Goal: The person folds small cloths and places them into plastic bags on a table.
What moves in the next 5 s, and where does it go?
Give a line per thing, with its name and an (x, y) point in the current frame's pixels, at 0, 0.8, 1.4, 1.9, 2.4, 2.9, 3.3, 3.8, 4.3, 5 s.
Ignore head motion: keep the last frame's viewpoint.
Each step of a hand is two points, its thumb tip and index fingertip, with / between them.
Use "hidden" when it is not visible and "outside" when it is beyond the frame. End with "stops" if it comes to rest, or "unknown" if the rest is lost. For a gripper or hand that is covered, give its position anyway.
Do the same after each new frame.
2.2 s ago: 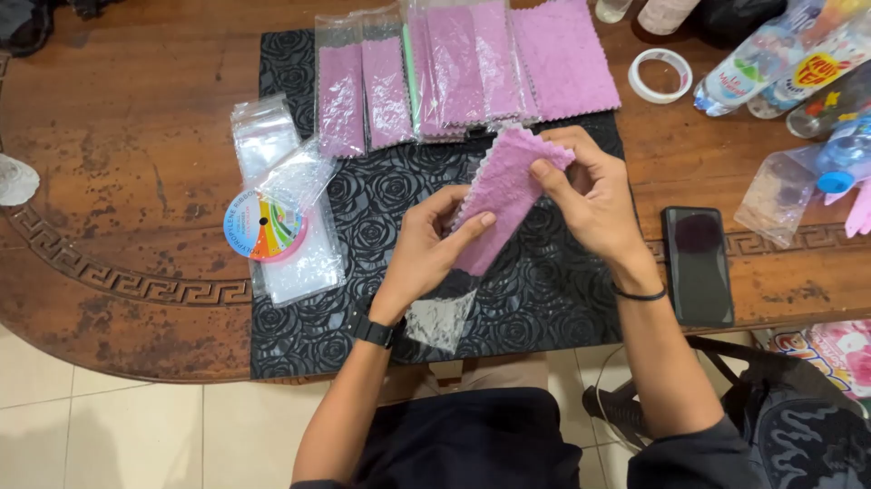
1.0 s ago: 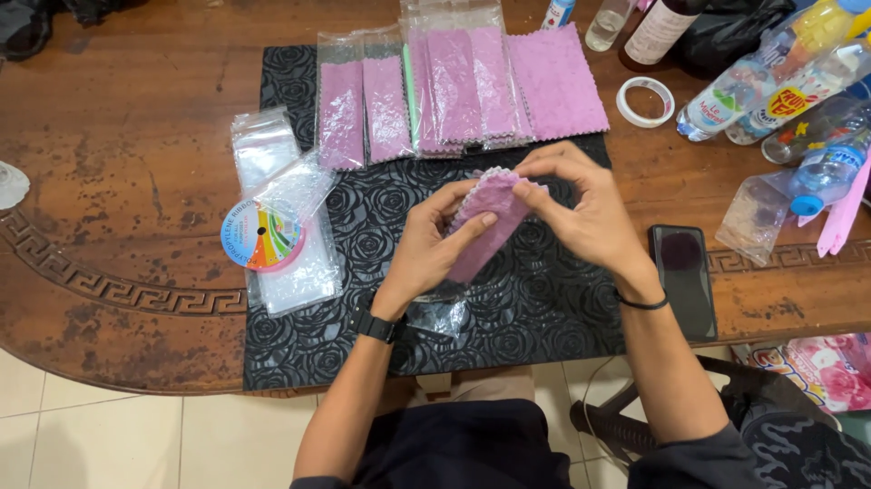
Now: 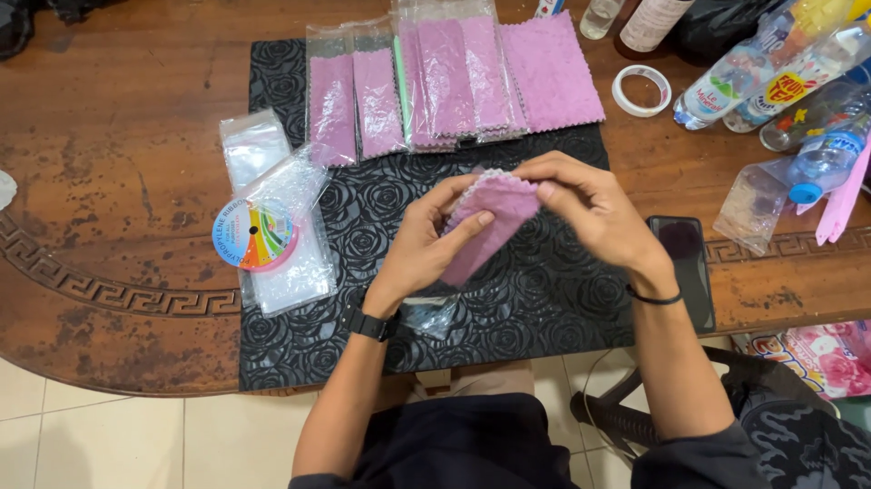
pink zigzag-edged cloth: (487, 223) (487, 235) (490, 247) (490, 240) (485, 230) (484, 224) (485, 235) (510, 204) (493, 212) (436, 200)
clear plastic bag: (465, 255) (466, 266) (468, 273) (470, 268) (468, 260) (464, 255) (467, 258) (505, 205) (500, 207) (433, 174)
left hand: (491, 217)/(491, 177) (487, 225)/(495, 197) (491, 237)/(501, 216) (495, 227)/(505, 199) (491, 223)/(497, 187) (482, 226)/(492, 197) (486, 226)/(496, 195) (474, 225)/(472, 168) (496, 241)/(490, 187) (431, 157)/(421, 151)
right hand: (539, 184)/(512, 179) (530, 195)/(523, 187) (533, 217)/(525, 213) (531, 193)/(523, 189) (521, 187)/(517, 181) (500, 204)/(506, 153) (500, 216)/(505, 170) (541, 169)/(545, 181) (550, 157)/(551, 167) (460, 239)/(463, 205)

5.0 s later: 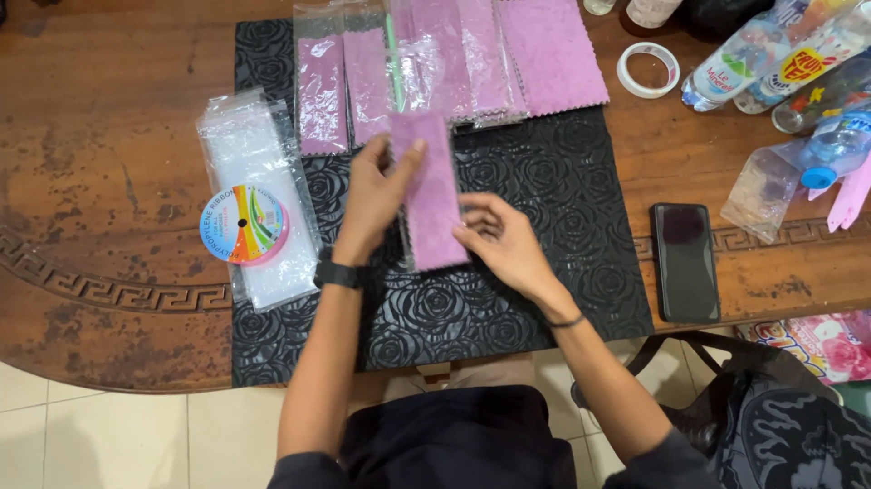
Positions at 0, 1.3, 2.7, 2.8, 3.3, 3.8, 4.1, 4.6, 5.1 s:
pink zigzag-edged cloth: (430, 190) (375, 72) (370, 82) stops
clear plastic bag: (426, 163) (375, 56) (368, 79) stops
pink cloth with pale grey back: (554, 53) (554, 53) (598, 19) (591, 64) (498, 224) (465, 265) stops
left hand: (423, 145)/(414, 138) (365, 43)/(353, 29) (491, 89)/(492, 79) (510, 103)/(509, 87) (421, 190)/(435, 188) (407, 233)/(400, 241) (415, 234)/(399, 237) (489, 270)/(460, 216) (476, 275)/(419, 229)
right hand: (455, 230)/(458, 195) (535, 106)/(539, 91) outside (645, 0)/outside (588, 163)/(574, 150) (525, 223)/(527, 218) (524, 224)/(526, 216) (447, 278)/(447, 227) (479, 263)/(496, 215)

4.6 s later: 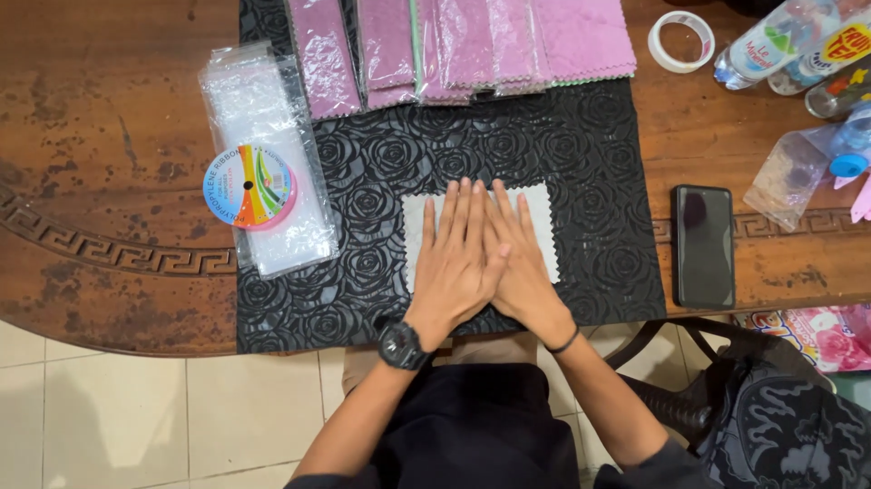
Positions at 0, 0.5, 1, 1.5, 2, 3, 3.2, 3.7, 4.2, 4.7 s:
pink cloth with pale grey back: (479, 239) (477, 236) (481, 239) (481, 239) (480, 217) (478, 212) (477, 208) (477, 215) (479, 227) (479, 227)
left hand: (508, 244)/(480, 187) (493, 250)/(433, 199) (428, 283)/(421, 261) (426, 292)/(422, 287) (408, 210)/(412, 202) (430, 216)/(428, 201) (511, 259)/(480, 195) (496, 264)/(432, 203) (422, 243)/(420, 230) (412, 259)/(406, 242)
right hand: (461, 251)/(465, 198) (494, 238)/(515, 189) (559, 268)/(552, 244) (563, 273)/(557, 270) (558, 198)/(548, 191) (528, 204)/(522, 178) (477, 238)/(468, 194) (498, 244)/(514, 191) (539, 234)/(537, 227) (512, 236)/(508, 225)

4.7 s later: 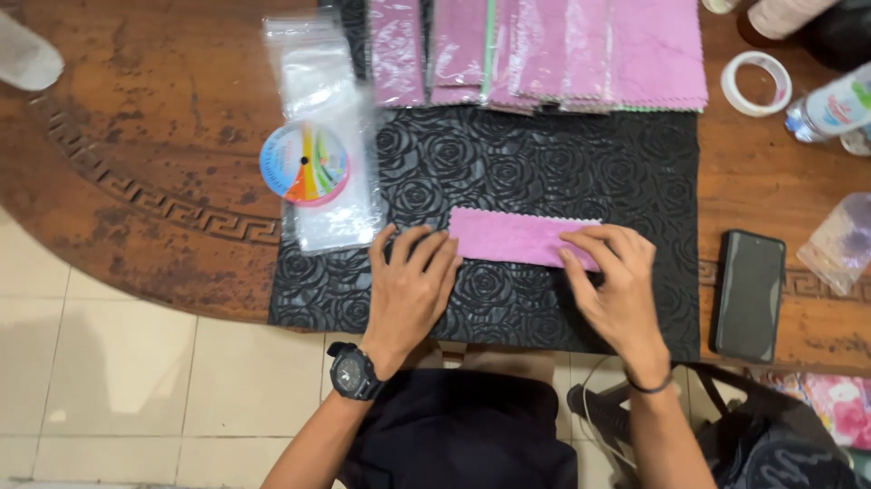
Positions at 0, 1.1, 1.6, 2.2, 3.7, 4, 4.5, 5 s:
clear plastic bag: hidden (321, 139) (314, 129) (351, 134) (466, 244) (456, 246) (444, 246) (435, 249)
left hand: (459, 258)/(456, 240) (323, 175)/(292, 147) (322, 179)/(298, 154) (328, 183)/(303, 155) (466, 178)/(466, 172) (450, 184)/(452, 182) (436, 191)/(441, 190) (428, 189)/(431, 192)
right hand: (564, 252)/(562, 240) (357, 140)/(343, 119) (330, 90)/(326, 9) (376, 130)/(390, 104) (518, 254)/(524, 222) (495, 227)/(493, 208) (490, 233)/(479, 219) (491, 252)/(478, 251)

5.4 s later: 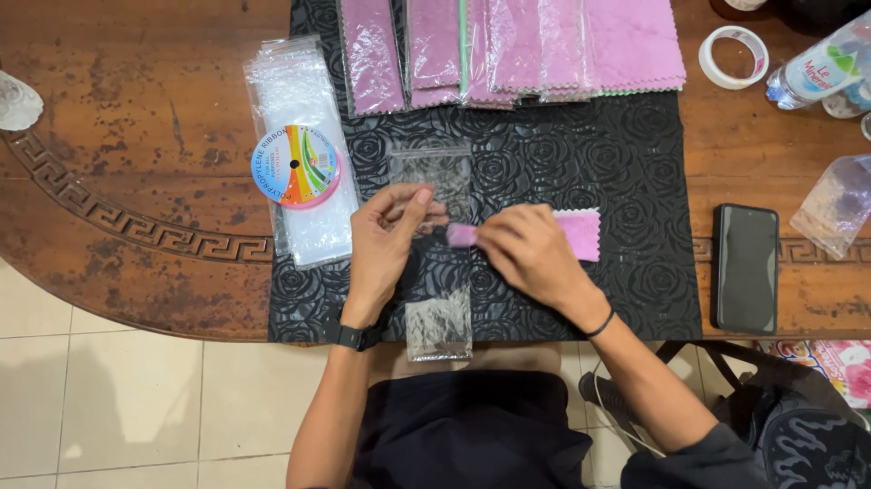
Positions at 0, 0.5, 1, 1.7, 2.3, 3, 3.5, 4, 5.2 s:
pink cloth with pale grey back: (525, 235) (614, 213) (651, 220) (607, 234) (580, 214) (598, 175) (580, 165) (586, 167) (533, 215)
clear plastic bag: (434, 251) (483, 245) (511, 258) (495, 271) (484, 277) (484, 280) (502, 283) (503, 269) (507, 266)
left hand: (430, 192)/(434, 187) (517, 192)/(518, 184) (551, 227)/(547, 209) (554, 246)/(548, 211) (543, 244)/(543, 223) (530, 240)/(532, 214) (511, 221)/(526, 213) (527, 222)/(536, 198) (534, 214)/(539, 186)
right hand: (485, 242)/(480, 239) (606, 198)/(598, 187) (607, 206)/(597, 197) (582, 223)/(571, 219) (549, 232)/(552, 219) (613, 176)/(609, 166) (606, 154)/(626, 105) (577, 177)/(644, 103) (563, 183)/(572, 178)

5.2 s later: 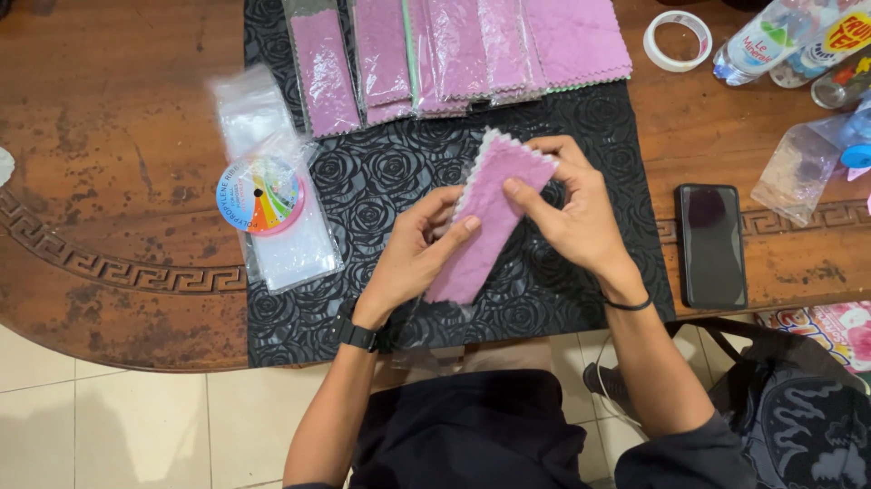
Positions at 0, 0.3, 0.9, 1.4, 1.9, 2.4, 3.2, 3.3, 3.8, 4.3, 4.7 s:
pink cloth with pale grey back: (487, 219) (484, 228) (468, 257) (518, 171) (566, 205) (531, 208) (408, 90) (399, 67) (400, 53) stops
clear plastic bag: (456, 272) (457, 270) (460, 271) (516, 180) (566, 202) (527, 183) (402, 70) (395, 54) (399, 39) stops
pink zigzag-edged cloth: (580, 38) (580, 38) (580, 38) (580, 38) (580, 38) (580, 38) (580, 38) (580, 38) (580, 38) (580, 38) (578, 21)
left hand: (480, 219)/(483, 191) (482, 219)/(486, 190) (482, 219)/(488, 184) (456, 190)/(454, 138) (510, 226)/(493, 158) (522, 200)/(523, 170) (383, 38)/(342, 17) (385, 16)/outside (411, 20)/(401, 5) (495, 42)/(495, 22) (523, 73)/(521, 62)
right hand: (506, 185)/(514, 179) (512, 184)/(516, 187) (508, 198)/(499, 204) (567, 138)/(536, 134) (605, 127)/(580, 116) (575, 144)/(573, 89) (443, 148)/(449, 119) (433, 134)/(436, 104) (443, 101)/(446, 75) (557, 81)/(556, 73) (579, 56)/(576, 59)

